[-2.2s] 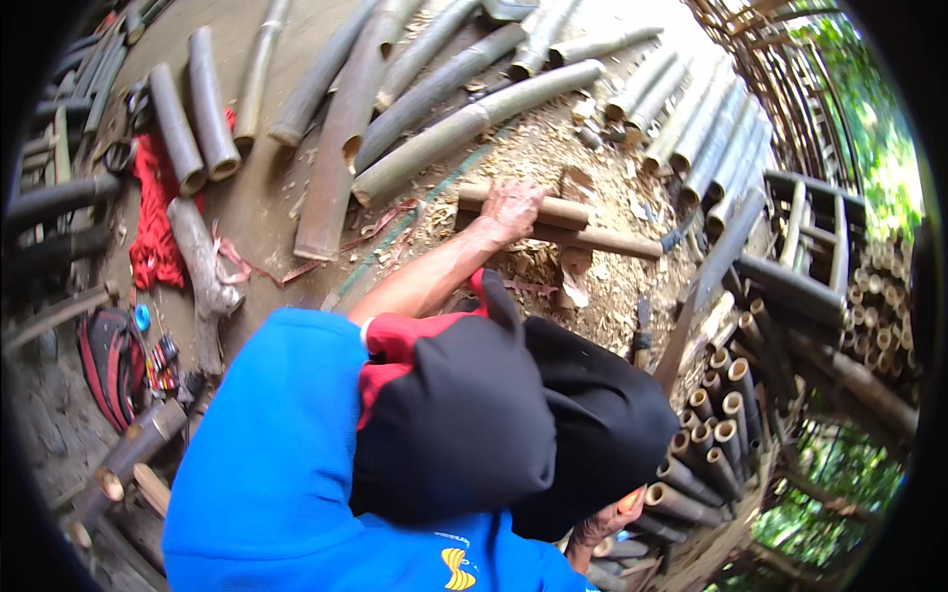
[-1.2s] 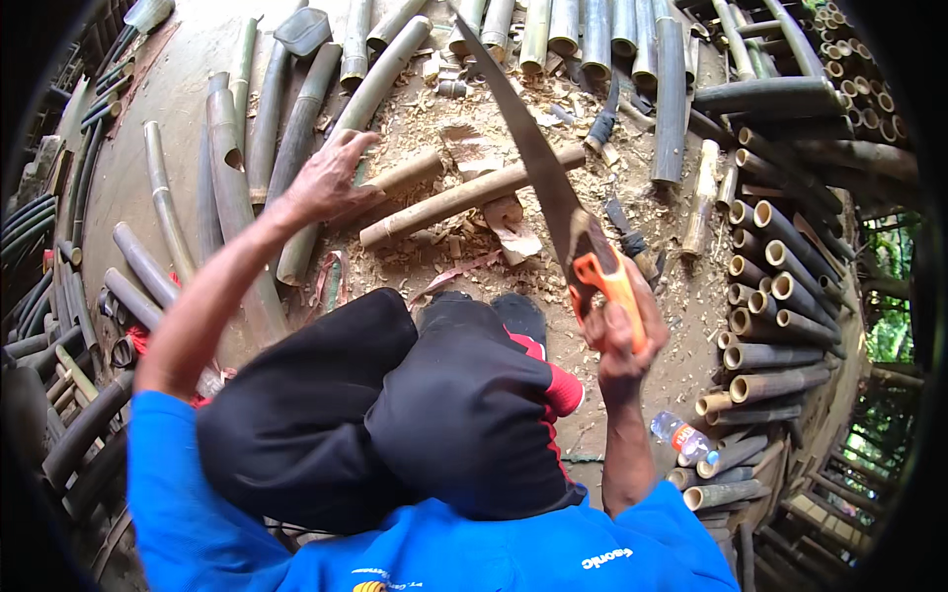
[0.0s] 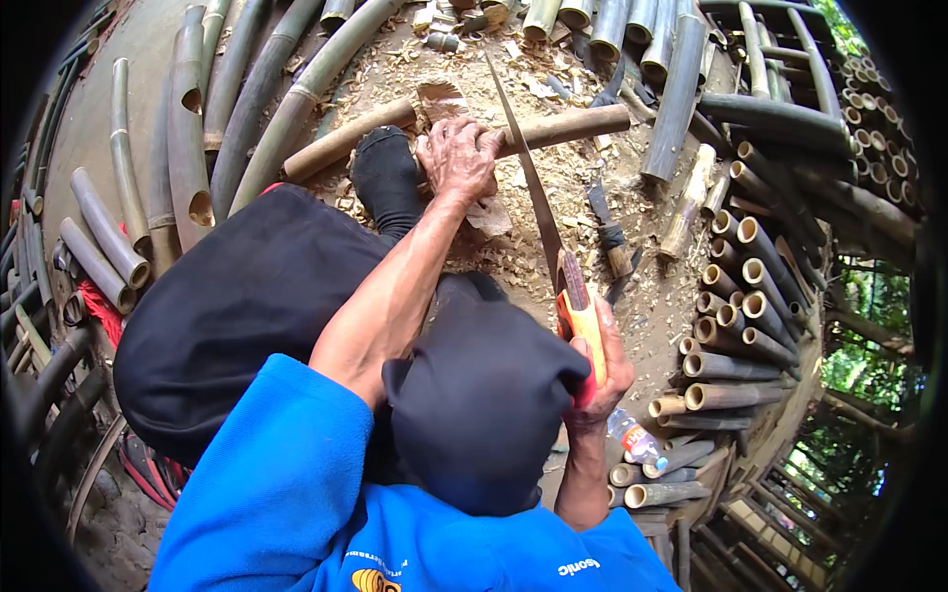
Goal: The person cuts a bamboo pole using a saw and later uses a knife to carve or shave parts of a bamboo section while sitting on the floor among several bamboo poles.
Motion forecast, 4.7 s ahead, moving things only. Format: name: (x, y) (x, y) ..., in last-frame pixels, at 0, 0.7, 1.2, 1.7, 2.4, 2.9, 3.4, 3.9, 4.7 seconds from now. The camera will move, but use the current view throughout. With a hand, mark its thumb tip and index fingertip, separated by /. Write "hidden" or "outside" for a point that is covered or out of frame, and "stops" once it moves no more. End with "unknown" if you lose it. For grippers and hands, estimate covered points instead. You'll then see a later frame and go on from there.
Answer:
hand saw with orange handle: (552, 244) (537, 233) (527, 165) (536, 246) (525, 180) (528, 231) (547, 232) (572, 275) (563, 257)
left hand: (501, 137)/(488, 131) (502, 139)/(487, 135) (508, 145)/(494, 136) (498, 151)/(484, 136) (496, 151)/(481, 134) (486, 136)/(471, 120) (541, 134)/(531, 117) (543, 132)/(527, 118) (537, 127)/(522, 114)
right hand: (577, 338)/(598, 295) (558, 297)/(571, 261) (553, 244)/(566, 215) (571, 352)/(584, 313) (553, 265)/(570, 237) (542, 279)/(560, 244) (541, 342)/(572, 301) (557, 363)/(578, 325) (539, 334)/(566, 294)

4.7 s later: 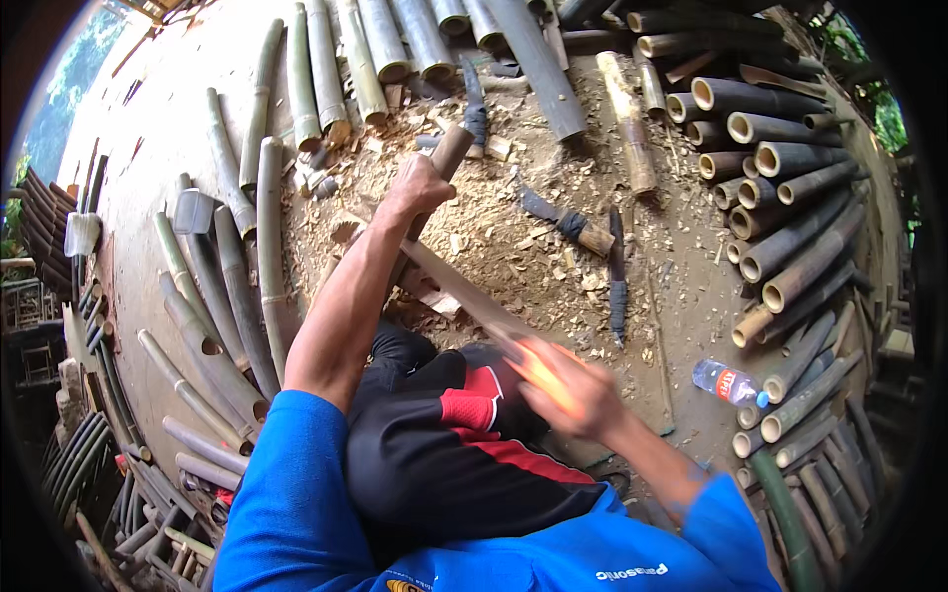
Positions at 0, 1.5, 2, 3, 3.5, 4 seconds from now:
hand saw with orange handle: (489, 315) (493, 259) (803, 189) (792, 206) stops
brown bamboo section with node: (409, 237) (385, 271) stops
short brown bamboo tube: hidden (415, 78) (286, 257) (575, 181) (600, 76) hidden
notched wooden block: (412, 278) (412, 278) (412, 278) (412, 278) (412, 278) (389, 245)
left hand: (441, 189)/(426, 185) (435, 80)/(422, 82) (295, 282)/(292, 241) (298, 216)/(316, 200) (424, 352)/(417, 331) (381, 313)/(359, 285)
right hand: (518, 386)/(522, 338) (519, 320)/(524, 273) (777, 228)/(791, 198) (570, 184)/(563, 176) (563, 102)/(563, 92) (447, 290)/(451, 233)

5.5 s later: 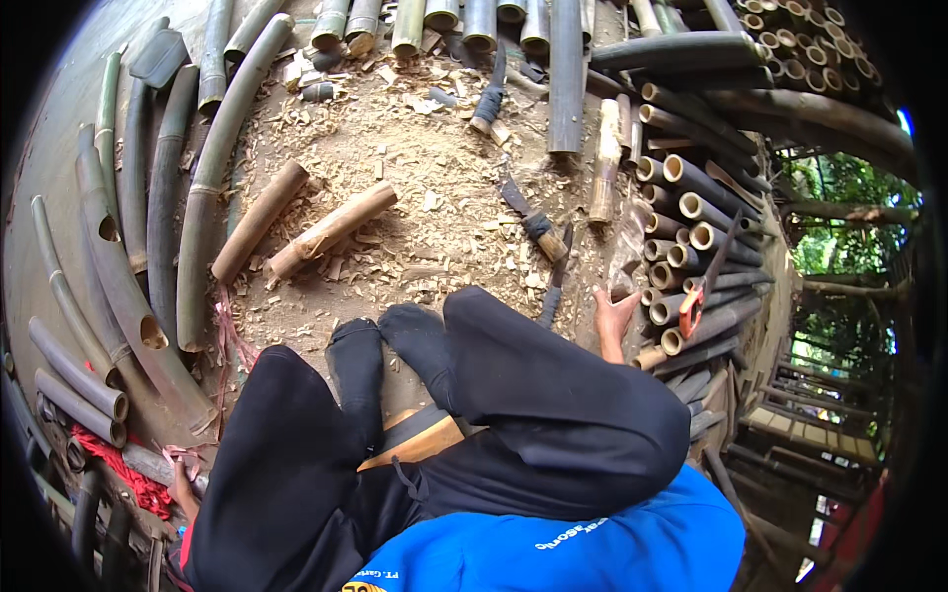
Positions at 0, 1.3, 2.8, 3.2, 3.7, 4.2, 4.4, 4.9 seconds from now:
brown bamboo section with node: (333, 229) (333, 229) (333, 229) (333, 229) (333, 229) (333, 229) (336, 223) (332, 105)
notched wooden block: (627, 249) (576, 209) stops
pale forked log: (160, 468) (178, 356) (417, 264) (393, 228) stops
long knife with black wrapped handle: (492, 92) (492, 92) (492, 92) (492, 92) (492, 92) (504, 95) (493, 92) (543, 137)
left hand: (171, 449)/(176, 448) (248, 342)/(195, 302) (358, 311)/(320, 279) (308, 297)/(284, 252) (299, 295)/(286, 255) (314, 211)/(310, 199) (354, 211)/(352, 188) (315, 89)/(295, 41)
right hand: (605, 290)/(643, 292) (271, 247)/(265, 187) (482, 191)/(454, 186) (540, 211)/(545, 214) (559, 297)/(569, 297) (494, 125)/(510, 123) (476, 116)/(511, 110) (546, 171)/(529, 162)

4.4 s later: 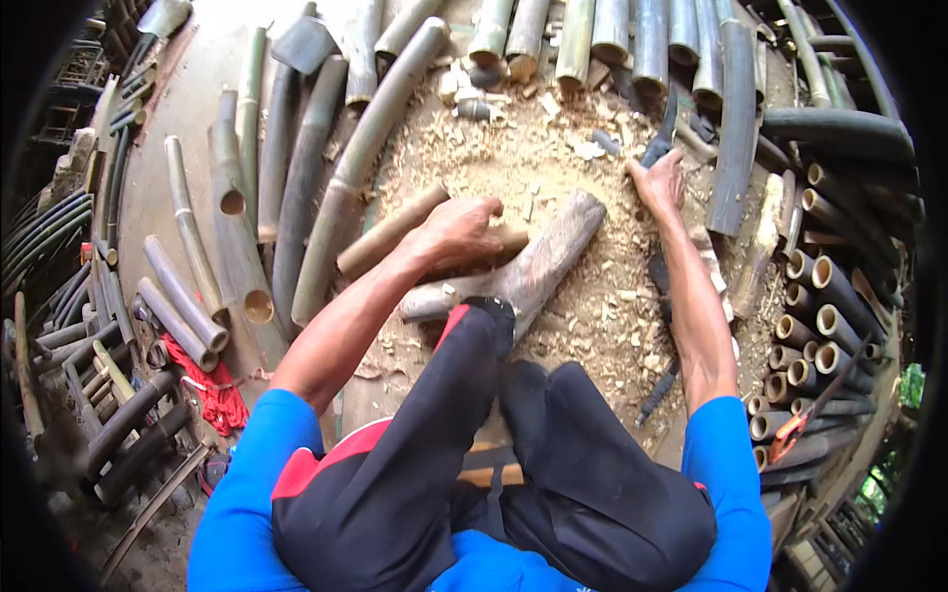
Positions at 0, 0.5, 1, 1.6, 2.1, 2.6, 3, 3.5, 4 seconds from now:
brown bamboo section with node: (477, 246) (471, 146) (504, 219) (502, 230) (503, 217) (492, 222) (498, 233) (486, 224) (499, 227)
long knife with black wrapped handle: (661, 139) (701, 216) (600, 257) (616, 253) (599, 274) (582, 244) (587, 252) (590, 231) (611, 221)
left hand: (497, 240)/(500, 214) (455, 126)/(437, 65) (477, 181)/(463, 171) (472, 216)/(465, 198) (476, 201)/(464, 186) (462, 205)/(452, 188) (474, 207)/(456, 193) (462, 201)/(449, 189) (477, 215)/(467, 193)
right hand: (640, 162)/(677, 162) (694, 257)/(680, 239) (593, 312)/(610, 283) (586, 299)/(605, 280) (590, 292)/(608, 283) (586, 289)/(604, 285) (584, 293)/(603, 285) (590, 290)/(610, 276) (594, 293)/(618, 270)

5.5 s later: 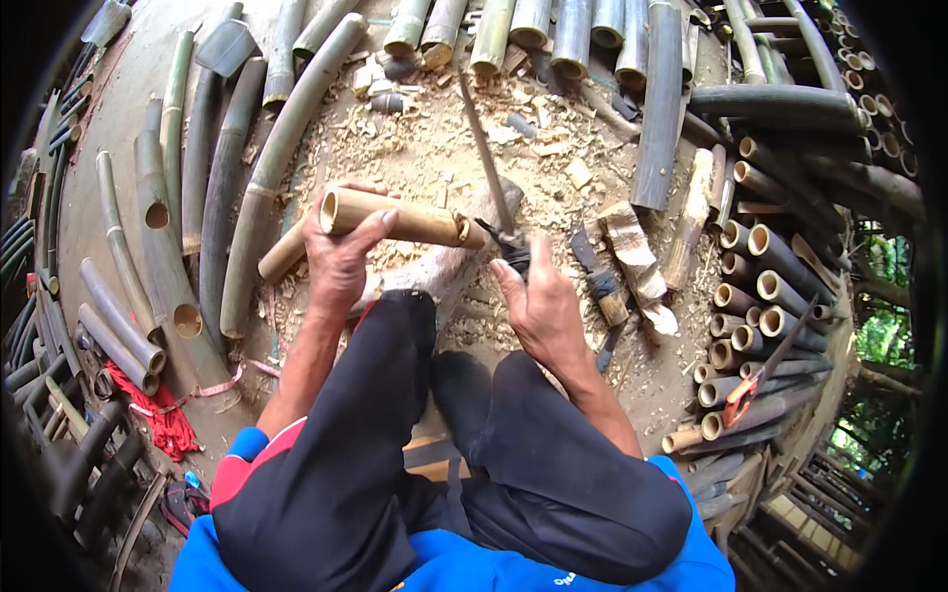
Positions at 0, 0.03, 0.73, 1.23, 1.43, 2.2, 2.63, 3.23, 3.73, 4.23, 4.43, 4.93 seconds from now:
brown bamboo section with node: (403, 221) (392, 225) (403, 224) (397, 230) (409, 232) (405, 244) (408, 246) (415, 263) (428, 212) (441, 206) (464, 206) (477, 195)
long knife with black wrapped handle: (499, 200) (493, 194) (496, 235) (490, 216) (515, 237) (520, 217) (530, 218) (498, 239) (527, 232) (541, 214) (492, 249) (507, 241)
left hand: (390, 217)/(370, 190) (392, 216)/(372, 188) (369, 215)/(360, 190) (373, 219)/(353, 196) (379, 233)/(360, 201) (374, 276)/(362, 225) (382, 283)/(373, 235) (382, 308)/(390, 266) (422, 237)/(399, 169) (427, 218)/(420, 197) (457, 210)/(455, 187) (452, 204)/(446, 181)
right hand: (500, 264)/(522, 248) (502, 268)/(526, 250) (503, 279)/(521, 267) (503, 276)/(520, 262) (509, 280)/(528, 261) (512, 283)/(534, 255) (505, 285)/(529, 256) (512, 279)/(528, 276) (515, 297)/(528, 280) (517, 303)/(540, 269) (496, 270)/(516, 261) (496, 276)/(515, 262)

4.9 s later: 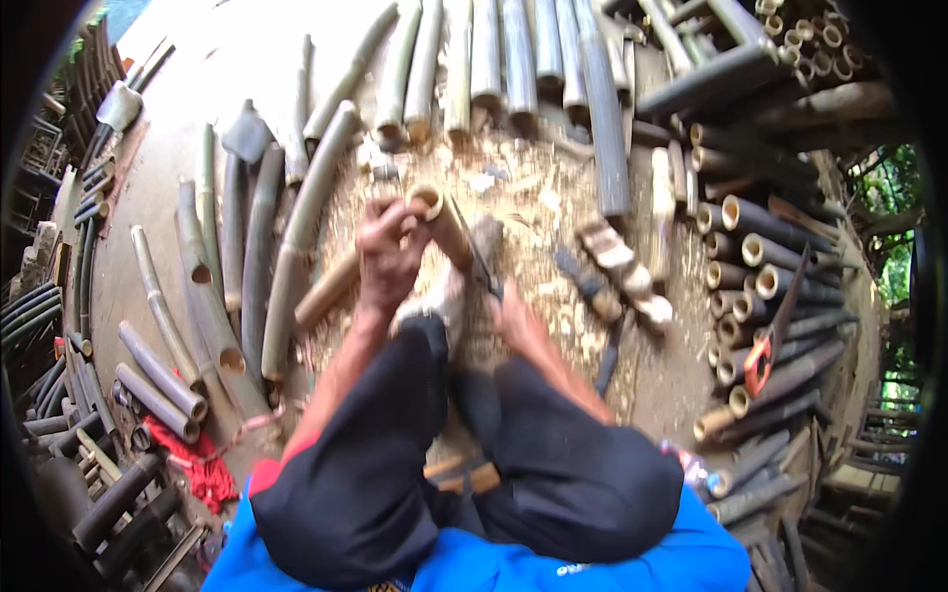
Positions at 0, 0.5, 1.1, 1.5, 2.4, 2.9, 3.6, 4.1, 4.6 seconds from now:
brown bamboo section with node: (444, 226) (415, 270) (421, 285) (419, 285) (426, 280) (427, 278) (407, 281) (375, 236) (386, 266)
long knife with black wrapped handle: (486, 269) (476, 256) (465, 265) (456, 270) (469, 267) (465, 265) (477, 263) (506, 294) (500, 301)
left hand: (428, 237)/(420, 220) (419, 289)/(387, 255) (424, 309)/(399, 268) (427, 306)/(398, 264) (446, 300)/(404, 269) (442, 295)/(398, 270) (405, 299)/(365, 281) (360, 269)/(388, 248) (358, 241)/(353, 242)
right hand: (482, 299)/(497, 286) (484, 302)/(498, 275) (473, 304)/(488, 281) (478, 308)/(492, 291) (481, 305)/(498, 283) (476, 306)/(492, 291) (490, 308)/(501, 296) (503, 322)/(497, 305) (504, 326)/(495, 307)

